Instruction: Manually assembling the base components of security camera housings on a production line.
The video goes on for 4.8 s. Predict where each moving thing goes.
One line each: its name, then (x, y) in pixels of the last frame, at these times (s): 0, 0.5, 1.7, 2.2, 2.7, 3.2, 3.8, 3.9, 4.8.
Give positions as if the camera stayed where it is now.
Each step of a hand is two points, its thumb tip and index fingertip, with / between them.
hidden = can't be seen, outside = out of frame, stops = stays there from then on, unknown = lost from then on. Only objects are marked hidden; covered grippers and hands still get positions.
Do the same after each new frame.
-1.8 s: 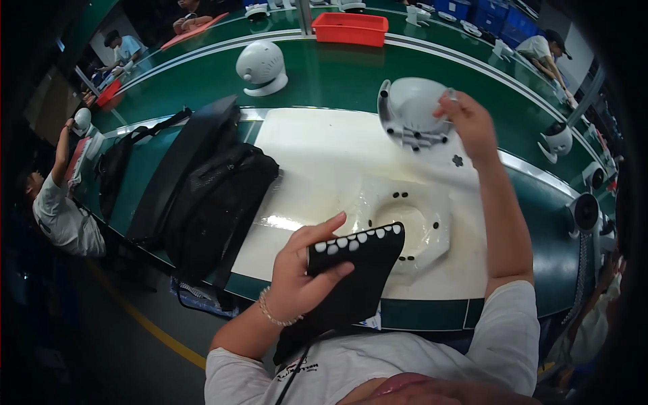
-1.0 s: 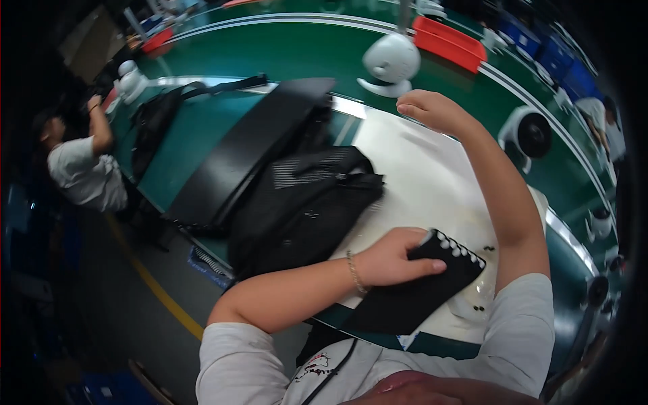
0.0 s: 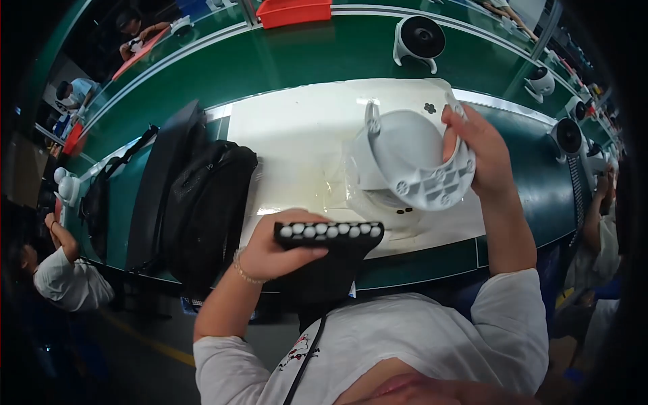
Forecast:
black sheet of adhesive pads: (326, 258) (359, 263) (383, 260) (383, 255) (389, 264) (398, 260) (412, 256) (410, 258) (408, 261)
small round black pad: hidden hidden hidden hidden (449, 261) (411, 150) (455, 205) (446, 208) (436, 211)
small round black pad: hidden hidden (453, 213) (483, 201) (497, 285) (429, 130) (476, 160) (464, 159) hidden
left hand: (321, 255)/(328, 227) (353, 262)/(346, 240) (382, 254)/(385, 238) (375, 256)/(361, 247) (379, 265)/(370, 256) (387, 245)/(402, 228) (394, 240)/(413, 224) (392, 239)/(412, 224) (386, 237)/(407, 221)
right hand: (452, 116)/(435, 118) (419, 260)/(417, 204) (438, 236)/(451, 225) (434, 236)/(471, 220) (451, 286)/(462, 255) (441, 192)/(428, 139) (462, 209)/(476, 162) (455, 212)/(463, 162) (463, 230)/(469, 195)

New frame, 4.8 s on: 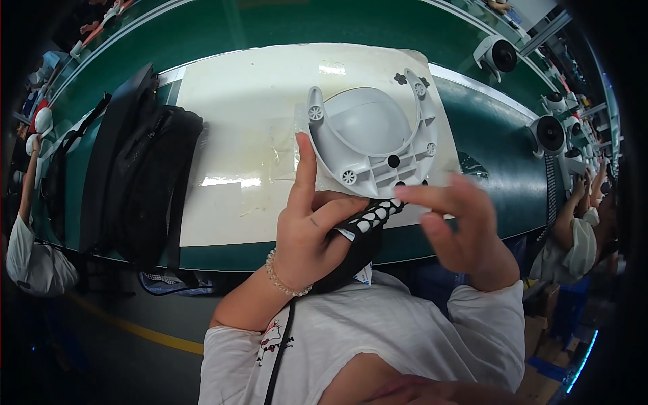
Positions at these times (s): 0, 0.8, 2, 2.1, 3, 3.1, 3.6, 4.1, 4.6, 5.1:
white round camera housing with stand: (368, 132) (368, 132) (368, 132) (368, 132) (368, 132) (368, 132) (368, 132) (356, 139) (353, 139) (349, 142)
small round black pad: hidden hidden hidden hidden hidden hidden hidden (348, 129) (353, 118) (332, 113)
small round black pad: hidden hidden hidden hidden hidden (435, 214) (424, 164) (364, 119) (379, 67) (317, 55)
left hand: (337, 214)/(360, 198) (340, 211)/(357, 199) (356, 228)/(336, 217) (356, 228)/(337, 215) (358, 226)/(350, 210) (358, 225)/(350, 211) (358, 222)/(353, 207) (353, 219)/(348, 206) (358, 219)/(350, 203) (361, 222)/(352, 208)
right hand: (425, 214)/(436, 176) (435, 151)/(434, 146) (404, 231)/(419, 200) (407, 231)/(417, 203) (392, 236)/(401, 248) (384, 231)/(396, 237) (386, 207)/(400, 178) (367, 177)/(359, 128) (372, 167)/(356, 82) (335, 114)/(320, 54)

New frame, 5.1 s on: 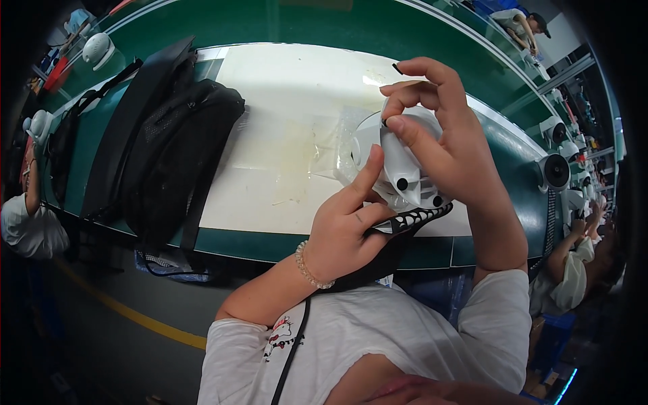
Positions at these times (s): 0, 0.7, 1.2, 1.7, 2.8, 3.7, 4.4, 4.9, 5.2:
white round camera housing with stand: (399, 152) (401, 152) (401, 153) (400, 153) (415, 151) (492, 78) (503, 64) (580, 134) (580, 134)
black sheet of adhesive pads: (395, 243) (395, 245) (395, 246) (397, 245) (390, 246) (387, 242) (381, 236) (339, 163) (331, 167)
small round black pad: (397, 68) (408, 74) (416, 87) (415, 67) (464, 124) hidden hidden hidden hidden
left hand: (393, 227)/(389, 213) (392, 226)/(389, 213) (391, 224)/(390, 214) (395, 227)/(392, 215) (383, 225)/(382, 213) (367, 234)/(365, 221) (367, 218)/(347, 164) (353, 123)/(349, 94) (329, 99)/(334, 89)
right hand: (400, 124)/(401, 68) (405, 128)/(410, 79) (410, 136)/(420, 86) (406, 122)/(417, 66) (470, 123)/(464, 122) (467, 65)/(455, 65) (445, 73)/(446, 76) (456, 104)/(458, 102) (459, 111)/(460, 106)

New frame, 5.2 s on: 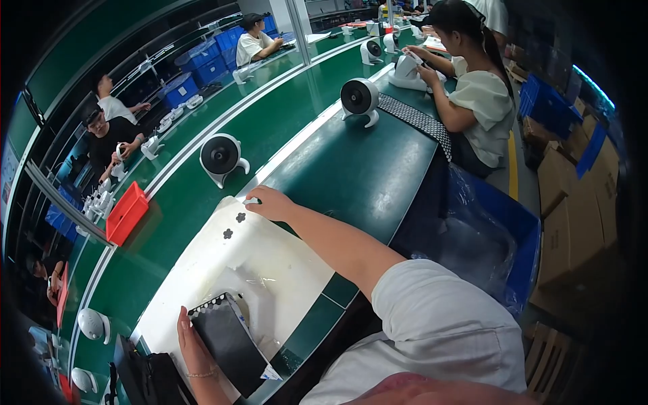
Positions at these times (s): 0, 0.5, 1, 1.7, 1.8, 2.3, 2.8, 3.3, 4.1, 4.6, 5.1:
right hand: (248, 207)/(249, 199) (251, 210)/(249, 203) (252, 213)/(249, 204) (254, 215)/(249, 204) (253, 215)/(249, 204) (253, 215)/(249, 203) (253, 216)/(248, 205) (254, 215)/(250, 205) (238, 208)/(231, 195) (230, 319)/(208, 291) (221, 316)/(213, 304)

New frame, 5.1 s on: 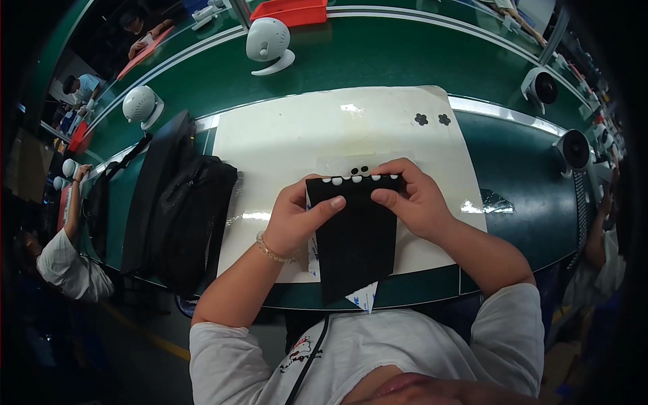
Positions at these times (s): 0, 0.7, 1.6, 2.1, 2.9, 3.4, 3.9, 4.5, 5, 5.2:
white round camera housing with stand: (268, 45) (268, 45) (322, 95) (365, 198) (374, 194) stops
black sheet of adhesive pads: (354, 233) (341, 226) (327, 243) (324, 284) (330, 288) (335, 285) (327, 288) (333, 298) (352, 290) (355, 287)
small round black pad: hidden hidden hidden hidden hidden hidden hidden hidden (439, 128) (452, 141)
left hand: (341, 203)/(340, 188) (328, 195)/(335, 188) (337, 221)/(337, 214) (319, 270)/(310, 260) (325, 274)/(310, 268) (332, 271)/(323, 266) (340, 274)/(335, 269) (344, 283)/(338, 275) (352, 274)/(354, 263) (353, 267)/(349, 255)
right hand: (373, 196)/(373, 174) (327, 100)/(323, 95) (392, 51)/(383, 57) (426, 164)/(411, 151) (422, 230)/(454, 196) (367, 285)/(366, 290) (361, 284)/(358, 296) (359, 303)/(369, 304) (417, 222)/(443, 125) (416, 221)/(446, 136)

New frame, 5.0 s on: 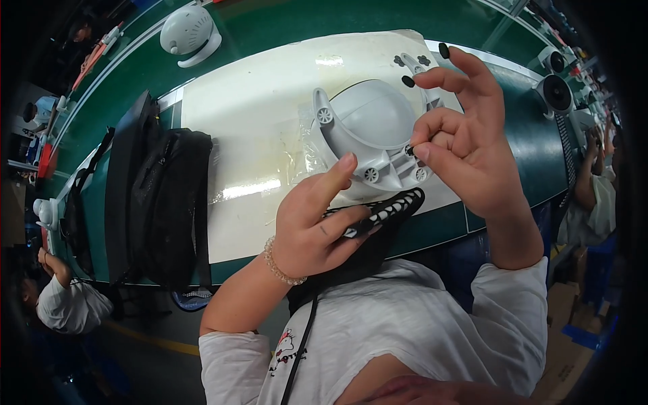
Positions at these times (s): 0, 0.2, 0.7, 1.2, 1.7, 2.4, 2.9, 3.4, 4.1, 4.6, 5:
small round black pad: (408, 81) (407, 92) (416, 138) (421, 178) stops
small round black pad: (443, 50) (459, 61) (516, 117) (464, 143) (452, 133) (445, 135) (445, 135) (445, 135) (445, 135) (445, 135) hidden
small round black pad: hidden hidden hidden hidden hidden hidden hidden (439, 193) (508, 177) (450, 272) (427, 91)
small round black pad: hidden hidden hidden hidden hidden hidden hidden hidden hidden (425, 227) (385, 129)
left hand: (362, 223)/(364, 210) (361, 216)/(357, 201) (361, 217)/(356, 201) (360, 213)/(358, 197) (362, 213)/(360, 197) (361, 214)/(357, 198) (363, 222)/(354, 210) (366, 239)/(348, 220) (349, 232)/(347, 221) (348, 224)/(334, 217) (352, 216)/(354, 205)
right hand: (430, 151)/(445, 48) (428, 151)/(452, 56) (447, 175)/(497, 108) (432, 186)/(461, 133) (451, 141)/(453, 127) (441, 177)/(450, 138) (393, 227)/(399, 223) (418, 223)/(435, 202) (418, 224)/(501, 178) (410, 239)/(434, 272) (399, 183)/(428, 95)

